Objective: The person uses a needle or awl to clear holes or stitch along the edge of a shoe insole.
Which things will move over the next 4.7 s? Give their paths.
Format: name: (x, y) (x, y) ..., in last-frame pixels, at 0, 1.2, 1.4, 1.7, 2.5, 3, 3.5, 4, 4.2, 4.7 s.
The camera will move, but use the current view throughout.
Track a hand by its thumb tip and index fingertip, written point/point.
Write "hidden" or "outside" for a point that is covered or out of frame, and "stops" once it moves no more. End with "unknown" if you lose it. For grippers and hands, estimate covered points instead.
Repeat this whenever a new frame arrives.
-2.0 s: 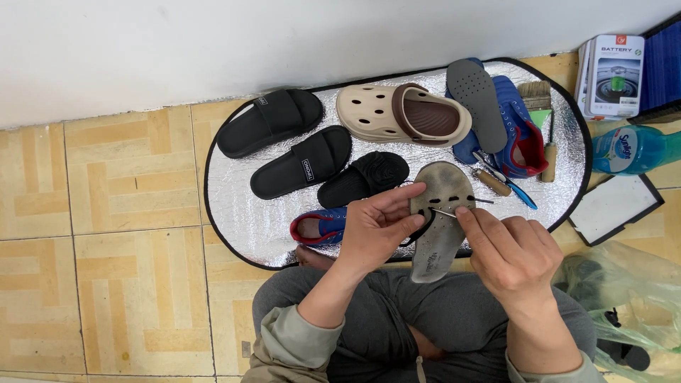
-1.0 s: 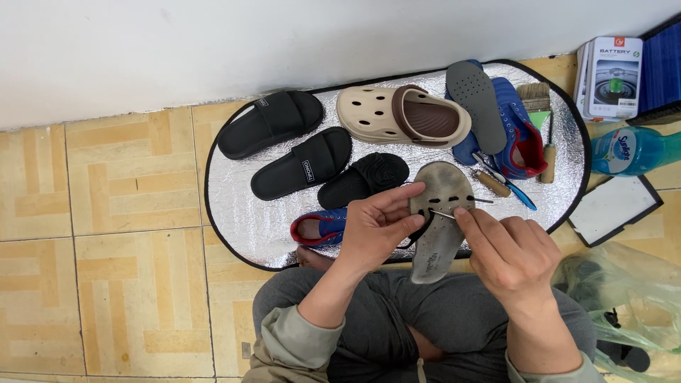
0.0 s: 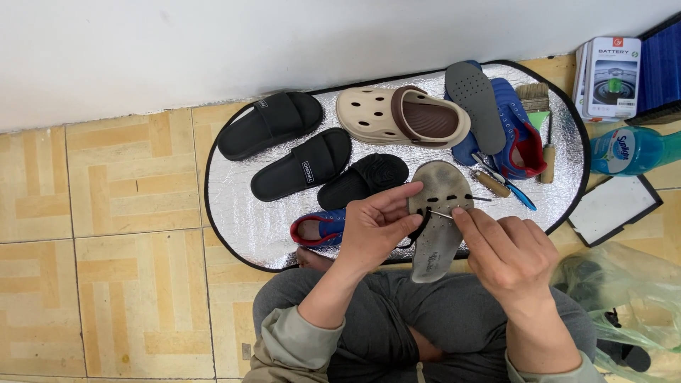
left hand: (419, 222)/(419, 186) (419, 223)/(420, 185) (420, 224)/(421, 186) (418, 222)/(419, 185) (419, 224)/(420, 186) (419, 224)/(422, 188) (420, 229)/(423, 190) (421, 229)/(424, 191) (420, 229)/(423, 192) (418, 227)/(430, 196)

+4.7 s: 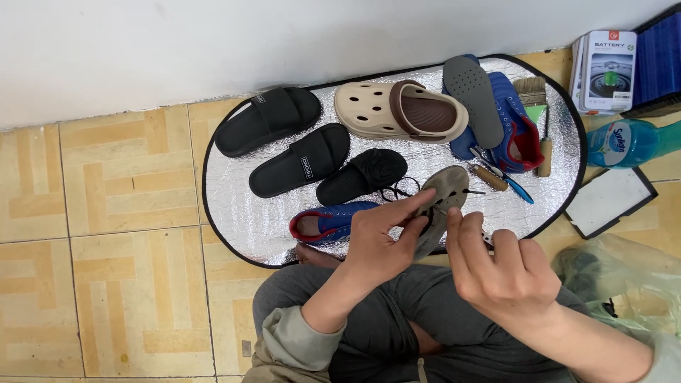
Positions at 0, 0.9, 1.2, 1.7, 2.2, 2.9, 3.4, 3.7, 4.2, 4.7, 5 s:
worn grey insole threaded with black lace: (438, 210) (436, 225) (436, 222) (437, 224) (436, 222) (433, 220) (434, 217) (440, 215) (440, 217) (438, 219) (443, 233)
thin metal tweezers: (446, 213) (435, 225) (431, 224) (434, 224) (434, 222) hidden hidden hidden hidden (462, 220) (457, 225)
left hand: (419, 224)/(431, 193) (419, 229)/(427, 197) (418, 230)/(429, 196) (418, 231)/(429, 198) (417, 230)/(427, 198) (416, 230)/(424, 195) (415, 228)/(421, 196) (417, 230)/(422, 195) (418, 230)/(423, 195) (412, 223)/(413, 187) (415, 226)/(413, 188)
right hand: (465, 209)/(473, 209) (465, 235)/(463, 214) (449, 225)/(467, 227) (462, 235)/(462, 213) (460, 234)/(463, 214) (443, 218)/(462, 226) (453, 228)/(450, 206) (457, 223)/(461, 213) (448, 219)/(464, 223) (507, 245)/(481, 211) (489, 235)/(470, 223)

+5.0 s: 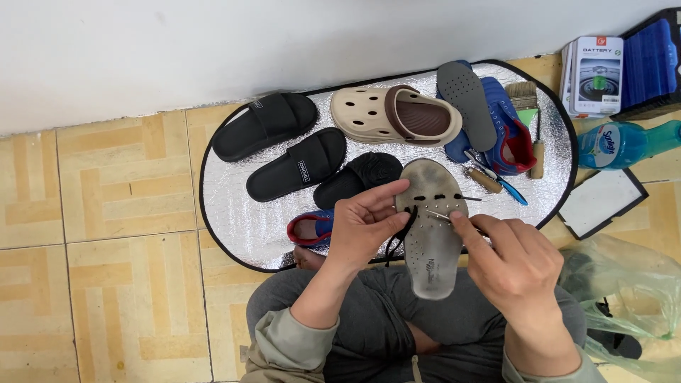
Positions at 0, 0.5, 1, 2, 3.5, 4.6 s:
worn grey insole threaded with black lace: (433, 227) (429, 220) (428, 217) (431, 219) (421, 235) (421, 242)
left hand: (407, 221)/(404, 184) (408, 216)/(404, 182) (411, 217)/(404, 183) (410, 221)/(406, 188) (402, 235)/(415, 201) (403, 241)/(418, 207)
right hand: (477, 227)/(459, 215) (464, 224)/(442, 211) (464, 214)/(445, 212) (469, 217)/(450, 214) (475, 225)/(450, 215) (473, 229)/(453, 220)

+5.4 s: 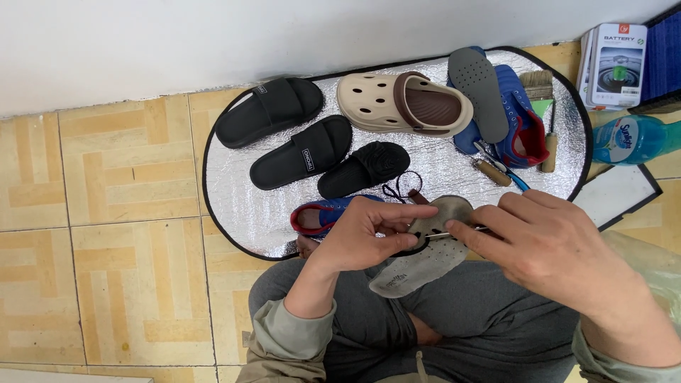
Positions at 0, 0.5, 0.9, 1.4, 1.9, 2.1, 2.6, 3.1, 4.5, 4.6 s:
worn grey insole threaded with black lace: (429, 251) (431, 247) (442, 227) (452, 202) (449, 231) (446, 239) (443, 240) (443, 236) (454, 223) (449, 225)
thin metal tweezers: (449, 234) (448, 233) (457, 220) (468, 219) (471, 231) (462, 234) (455, 229) (457, 227) (479, 233) (480, 228)
left hand: (412, 245)/(433, 213) (413, 243)/(433, 212) (417, 231)/(428, 196) (430, 225)/(417, 191) (421, 232)/(435, 198) (422, 234)/(439, 200) (420, 235)/(445, 208) (416, 233)/(440, 203) (425, 227)/(425, 191) (421, 225)/(425, 193)
right hand: (486, 239)/(460, 222) (485, 230)/(461, 221) (490, 225)/(472, 212) (483, 229)/(481, 214) (519, 236)/(490, 222) (509, 238)/(476, 219) (499, 237)/(474, 217) (489, 224)/(476, 215) (500, 228)/(494, 224) (511, 224)/(498, 220)

